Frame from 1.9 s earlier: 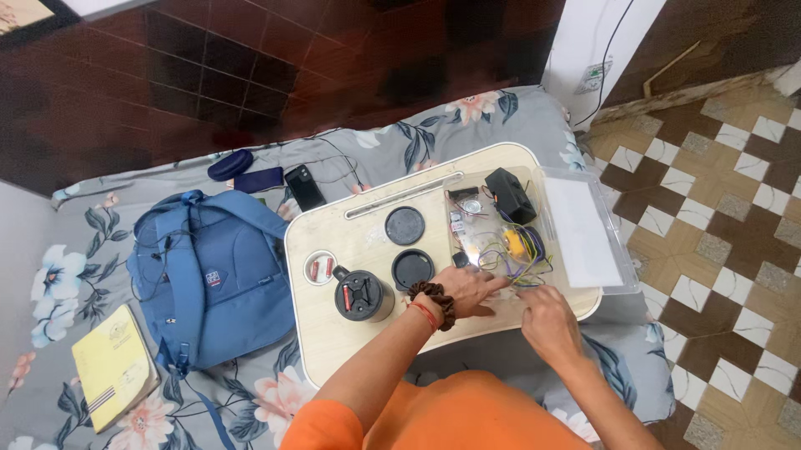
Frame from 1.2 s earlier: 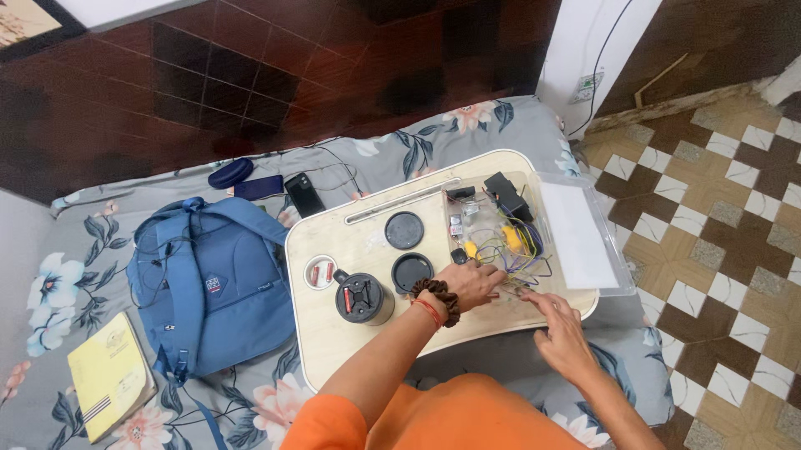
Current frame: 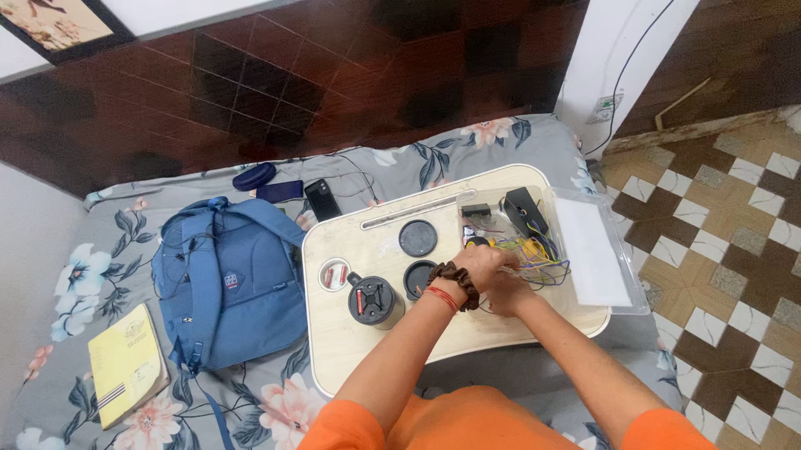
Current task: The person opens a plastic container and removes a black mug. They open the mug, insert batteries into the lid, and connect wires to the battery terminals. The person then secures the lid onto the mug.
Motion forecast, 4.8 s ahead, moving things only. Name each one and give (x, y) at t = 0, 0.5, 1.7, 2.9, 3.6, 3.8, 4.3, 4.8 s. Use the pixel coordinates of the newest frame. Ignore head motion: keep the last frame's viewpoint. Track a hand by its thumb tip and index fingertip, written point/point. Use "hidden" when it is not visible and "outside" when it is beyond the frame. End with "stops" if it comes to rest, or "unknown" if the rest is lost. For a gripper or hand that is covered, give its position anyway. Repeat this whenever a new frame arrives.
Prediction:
black mug: (374, 300) (374, 300) (374, 300) (360, 309) (375, 304) stops
red battery: hidden hidden (429, 333) (351, 326) (321, 308) (323, 308) (320, 304) (355, 302)
left hand: (499, 268)/(515, 265) (501, 278)/(511, 266) (448, 334)/(451, 313) (362, 340)/(349, 276) (381, 335)/(373, 278) stops
right hand: (493, 302)/(486, 289) (506, 299)/(501, 289) (483, 311)/(472, 309) (410, 324)/(415, 317) (377, 312)/(382, 308) (379, 314)/(382, 308) (379, 312)/(377, 300) (397, 313)/(407, 300)

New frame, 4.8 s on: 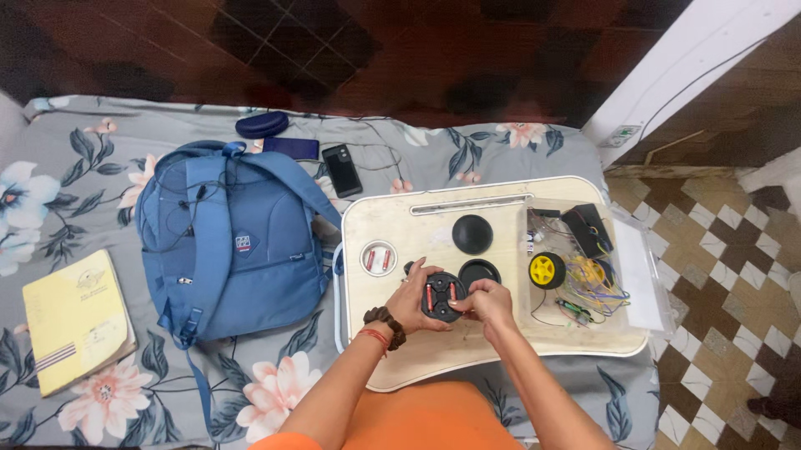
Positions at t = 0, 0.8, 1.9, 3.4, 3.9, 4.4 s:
flat black round lid: (472, 234) (472, 234) (475, 236) (453, 258) stops
left hand: (446, 330)/(438, 272) (452, 327)/(445, 268) (454, 329)/(445, 269) (425, 321)/(389, 279) (424, 311)/(411, 283) (425, 312)/(412, 282)
right hand: (456, 304)/(469, 293) (467, 290)/(472, 287) (485, 258)/(491, 238) (451, 280)/(458, 261) (417, 289)/(424, 267) (422, 291)/(414, 284)

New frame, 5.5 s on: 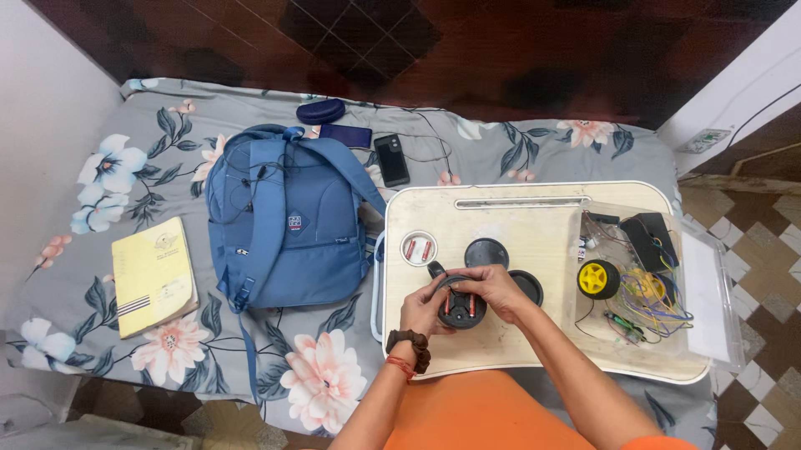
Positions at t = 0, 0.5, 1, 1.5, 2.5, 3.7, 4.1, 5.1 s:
black mug: (461, 304) (462, 304) (461, 301) (460, 298) (450, 291) stops
yellow wheel and motor assembly with wires: (632, 285) (632, 285) (632, 285) (632, 285) (632, 285) (602, 289) stops
black box: (650, 241) (650, 241) (650, 241) (650, 241) (650, 241) (644, 219) (604, 217) (630, 225)
left hand: (445, 288)/(446, 277) (444, 288)/(446, 277) (443, 282)/(449, 274) (440, 281)/(447, 271) (517, 291)/(521, 264) (584, 312)/(600, 296) (581, 314)/(602, 297) (596, 328)/(609, 297)
right hand: (456, 286)/(448, 276) (456, 288)/(449, 276) (454, 281)/(449, 272) (451, 280)/(449, 272) (656, 332)/(672, 299) (628, 243)/(649, 228) (619, 228)/(619, 227) (636, 262)/(643, 244)

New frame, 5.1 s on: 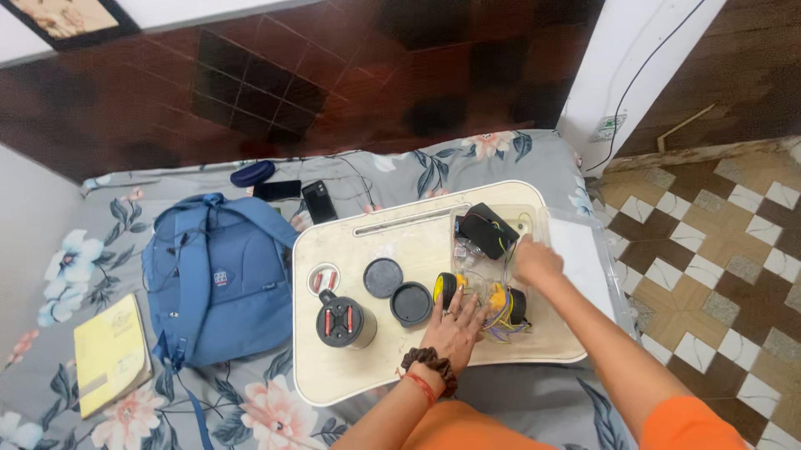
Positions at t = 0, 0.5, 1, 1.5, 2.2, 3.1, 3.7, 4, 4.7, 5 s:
small clear plastic bag: hidden (540, 251) (463, 257) (472, 278) (498, 273) (495, 258) stops
small thin metal tool: hidden hidden hidden hidden hidden (404, 293) (330, 301) (321, 303) hidden hidden
left hand: (479, 336)/(486, 304) (481, 341)/(481, 302) (451, 284)/(444, 261) (451, 296)/(440, 268) (509, 311)/(493, 267) (386, 319)/(389, 302) (363, 330)/(336, 287) (358, 331)/(324, 286) (363, 332)/(333, 288) (361, 334)/(333, 289)
right hand: (524, 264)/(530, 246) (555, 274)/(554, 251) (537, 290)/(542, 278) (526, 273)/(531, 266) (528, 259)/(535, 257) (403, 296)/(408, 285) (334, 303)/(334, 299) (339, 309)/(328, 305) (343, 309)/(331, 301) (348, 305)/(337, 304)

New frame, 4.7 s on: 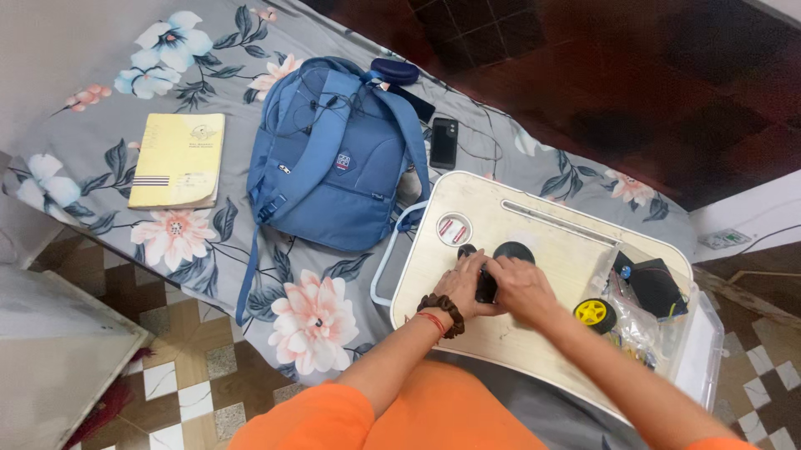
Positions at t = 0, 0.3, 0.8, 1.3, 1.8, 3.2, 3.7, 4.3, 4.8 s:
right hand: (501, 284)/(493, 269) (514, 284)/(505, 278) (503, 276)/(501, 270) (518, 281)/(501, 269) (511, 280)/(499, 273) (510, 309)/(500, 306) (499, 306)/(494, 303) (508, 298)/(506, 292) (502, 306)/(497, 304)

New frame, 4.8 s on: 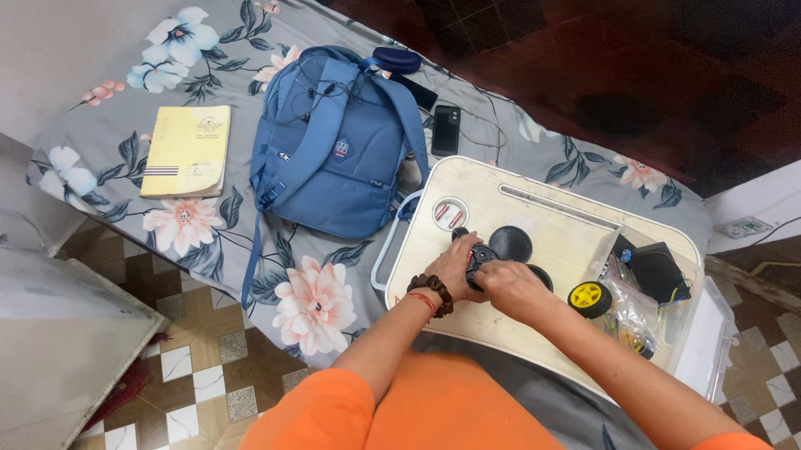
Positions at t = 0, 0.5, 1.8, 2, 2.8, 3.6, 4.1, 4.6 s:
black mug: (481, 267) (480, 267) (466, 264) (471, 266) (461, 264) stops
yellow wheel and motor assembly with wires: (611, 319) (611, 319) (611, 319) (611, 319) (621, 316) (655, 307) (656, 306) (650, 305)
small thin metal tool: hidden hidden hidden (486, 293) (634, 353) hidden hidden hidden
left hand: (485, 300)/(477, 237) (486, 299)/(475, 237) (472, 288)/(470, 236) (478, 295)/(475, 234) (635, 370)/(663, 323) (680, 335)/(721, 289) (686, 326)/(726, 323) (688, 335)/(715, 328)
right hand: (490, 287)/(485, 285) (488, 280)/(486, 279) (459, 280)/(470, 278) (478, 294)/(486, 297) (640, 371)/(637, 350) (723, 309)/(718, 297) (641, 369)/(634, 367) (604, 338)/(596, 329)

